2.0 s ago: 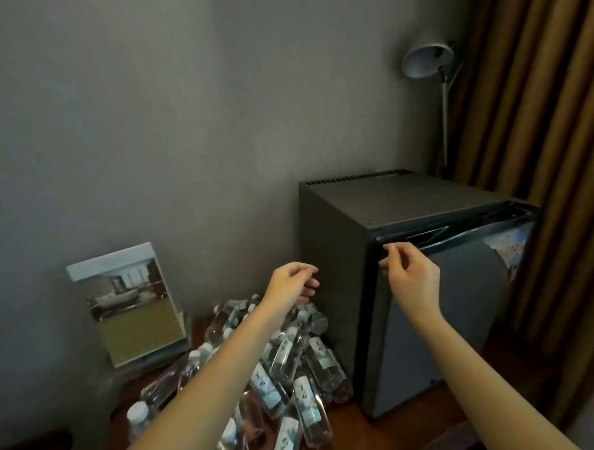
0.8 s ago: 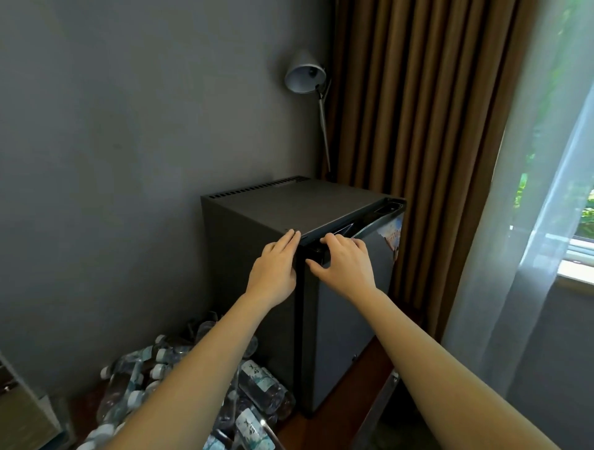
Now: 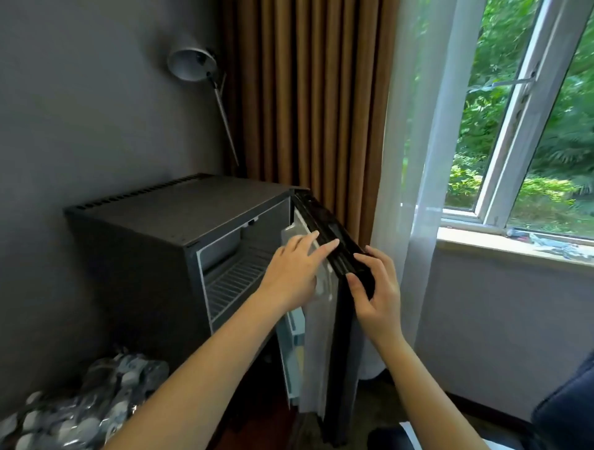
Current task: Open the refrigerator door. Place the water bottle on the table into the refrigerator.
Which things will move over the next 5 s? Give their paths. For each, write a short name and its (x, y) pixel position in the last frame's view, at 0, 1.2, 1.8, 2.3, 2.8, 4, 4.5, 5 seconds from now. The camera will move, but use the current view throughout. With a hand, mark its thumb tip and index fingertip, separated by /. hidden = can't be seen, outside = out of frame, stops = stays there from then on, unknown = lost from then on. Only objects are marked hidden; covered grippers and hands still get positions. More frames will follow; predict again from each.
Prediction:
mini refrigerator door: (325, 311) (368, 245) (353, 271) stops
clear water bottle with white cap: outside outside outside outside outside outside outside (259, 426)
left hand: (307, 266)/(334, 232) (333, 239)/(338, 211) (291, 261)/(286, 257) (152, 387)/(155, 384) outside outside outside outside
right hand: (349, 272)/(352, 254) (405, 238)/(422, 228) (300, 287)/(301, 282) (193, 393)/(195, 397) outside outside/(162, 435) outside/(196, 428) (251, 444)/(221, 404)

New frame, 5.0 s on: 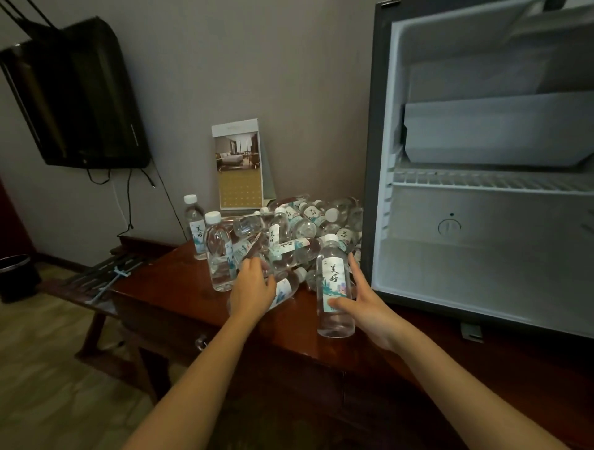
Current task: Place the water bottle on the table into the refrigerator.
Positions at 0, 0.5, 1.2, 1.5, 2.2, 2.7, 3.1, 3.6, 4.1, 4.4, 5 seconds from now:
clear water bottle with white cap: (334, 288) (359, 291) (504, 192) (587, 122) outside outside stops
clear water bottle with white cap: (278, 292) (267, 297) (267, 297) (267, 297) (267, 297) (267, 297) (267, 297) (267, 297) (272, 294) (268, 307) (287, 309)
clear water bottle with white cap: (292, 251) (292, 251) (292, 251) (292, 251) (292, 251) (292, 251) (292, 251) (292, 251) (292, 251) (292, 251) (286, 268)
left hand: (271, 272)/(267, 268) (311, 268)/(313, 270) (503, 220)/(476, 173) (586, 154)/(556, 105) outside/(576, 120) outside/(575, 133) (500, 150)/(515, 150) (278, 248)/(287, 248) (276, 310)/(262, 280) (272, 316)/(263, 295) (267, 278)/(261, 282)
right hand: (327, 304)/(345, 251) (352, 309)/(368, 254) (483, 226)/(533, 163) (566, 156)/outside (589, 152)/outside outside (514, 186)/(502, 172) (326, 288)/(313, 289) (285, 308)/(277, 302) (281, 300)/(282, 296) (288, 294)/(310, 284)

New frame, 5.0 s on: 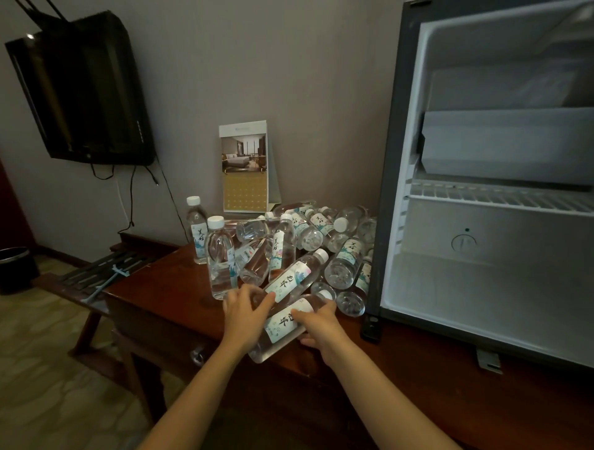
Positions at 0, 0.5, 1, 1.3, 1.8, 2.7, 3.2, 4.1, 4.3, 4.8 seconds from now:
clear water bottle with white cap: (290, 323) (293, 330) (281, 315) (331, 306) (501, 192) (579, 137) stops
clear water bottle with white cap: (291, 279) (296, 280) (287, 287) (282, 291) (282, 291) (282, 291) (282, 291) (290, 288) (291, 288) (292, 296)
left hand: (271, 290)/(264, 294) (313, 307)/(285, 272) (300, 323)/(285, 282) (347, 309)/(324, 266) (527, 194)/(491, 165) (591, 162)/(564, 135) (590, 164)/(558, 142) (289, 278)/(280, 273) (297, 304)/(277, 294) (303, 327)/(284, 299)
right hand: (293, 309)/(316, 298) (308, 308)/(324, 303) (298, 311)/(304, 276) (338, 311)/(342, 266) (484, 234)/(522, 171) (566, 171)/outside (588, 165)/outside (317, 300)/(315, 301) (298, 296)/(304, 299) (284, 305)/(294, 291)

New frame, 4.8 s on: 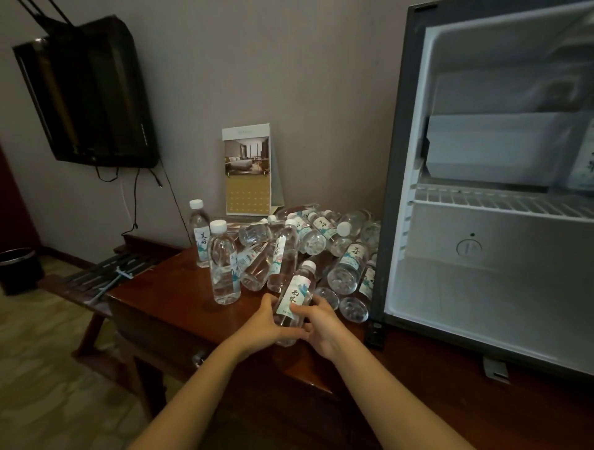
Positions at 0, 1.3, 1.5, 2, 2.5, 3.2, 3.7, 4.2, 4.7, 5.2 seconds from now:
clear water bottle with white cap: (295, 302) (507, 151) (551, 134) stops
clear water bottle with white cap: (349, 267) (349, 267) (349, 267) (349, 267) (349, 267) (349, 267) (349, 267) (346, 269) (331, 289) (327, 297)
left hand: (306, 333)/(287, 305) (494, 202)/(486, 144) (535, 187)/(528, 131) (539, 177)/(519, 128) (535, 173)/(515, 128) (505, 190)/(517, 171) (345, 263)/(334, 252) (350, 269)/(330, 264) (325, 312)/(311, 290) (329, 348)/(331, 288)
right hand: (286, 310)/(297, 296) (503, 199)/(523, 145) (547, 179)/(572, 131) (550, 169)/(558, 146) (550, 169)/(555, 174) (528, 190)/(522, 195) (371, 292)/(368, 297) (356, 290)/(354, 287) (319, 303)/(344, 281) (315, 320)/(333, 267)

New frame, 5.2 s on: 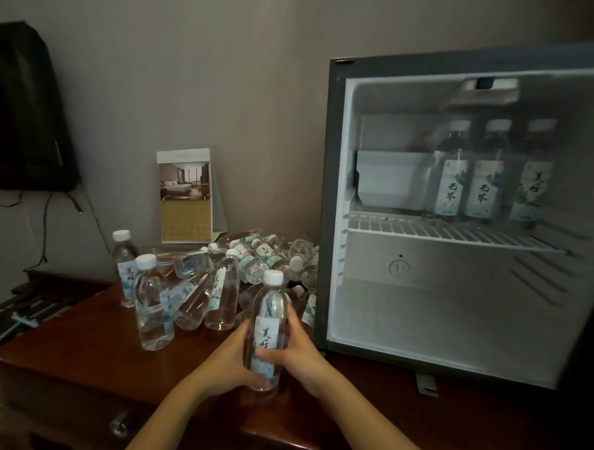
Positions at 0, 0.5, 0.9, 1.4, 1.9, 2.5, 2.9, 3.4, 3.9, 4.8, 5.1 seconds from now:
clear water bottle with white cap: (267, 332) (317, 327) (399, 211) (415, 178) (414, 172) stops
clear water bottle with white cap: (279, 318) (279, 318) (279, 318) (279, 318) (279, 318) (279, 318) (279, 318) (273, 309) (257, 337) (292, 285) (351, 230)
left hand: (270, 388)/(272, 321) (329, 369)/(325, 318) (411, 254)/(397, 206) (425, 206)/(409, 172) (429, 194)/(411, 174) (423, 207)/(407, 189) (316, 232)/(321, 217) (267, 320)/(257, 300) (255, 346)/(246, 344) (310, 321)/(270, 252) (376, 273)/(318, 211)
right hand: (256, 359)/(274, 298) (310, 354)/(311, 312) (383, 241)/(400, 213) (411, 193)/(424, 182) (418, 190)/(421, 205) (422, 196)/(423, 210) (369, 263)/(364, 269) (283, 331)/(283, 325) (268, 333)/(269, 316) (292, 292)/(298, 250) (356, 251)/(357, 224)

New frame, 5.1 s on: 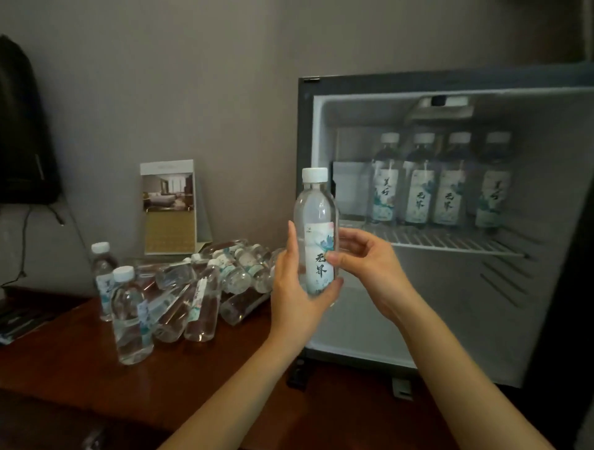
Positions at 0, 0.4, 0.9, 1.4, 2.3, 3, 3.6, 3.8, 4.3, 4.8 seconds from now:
clear water bottle with white cap: (317, 239) (373, 178) (359, 182) (354, 181) stops
clear water bottle with white cap: hidden hidden hidden hidden hidden (281, 328) (267, 343) (252, 358) (255, 352) (360, 306)
left hand: (344, 280)/(287, 221) (389, 212)/(351, 162) (372, 216)/(340, 178) (361, 218)/(330, 178) (349, 218)/(356, 205) (280, 320)/(271, 320) (271, 336)/(259, 329) (254, 354)/(248, 343) (247, 386)/(250, 331) (359, 333)/(357, 287)
right hand: (324, 259)/(326, 234) (374, 197)/(378, 183) (380, 220)/(371, 195) (382, 222)/(365, 199) (373, 226)/(361, 217) (272, 347)/(272, 331) (276, 338)/(276, 333) (258, 347)/(263, 341) (248, 376)/(260, 328) (348, 328)/(361, 291)

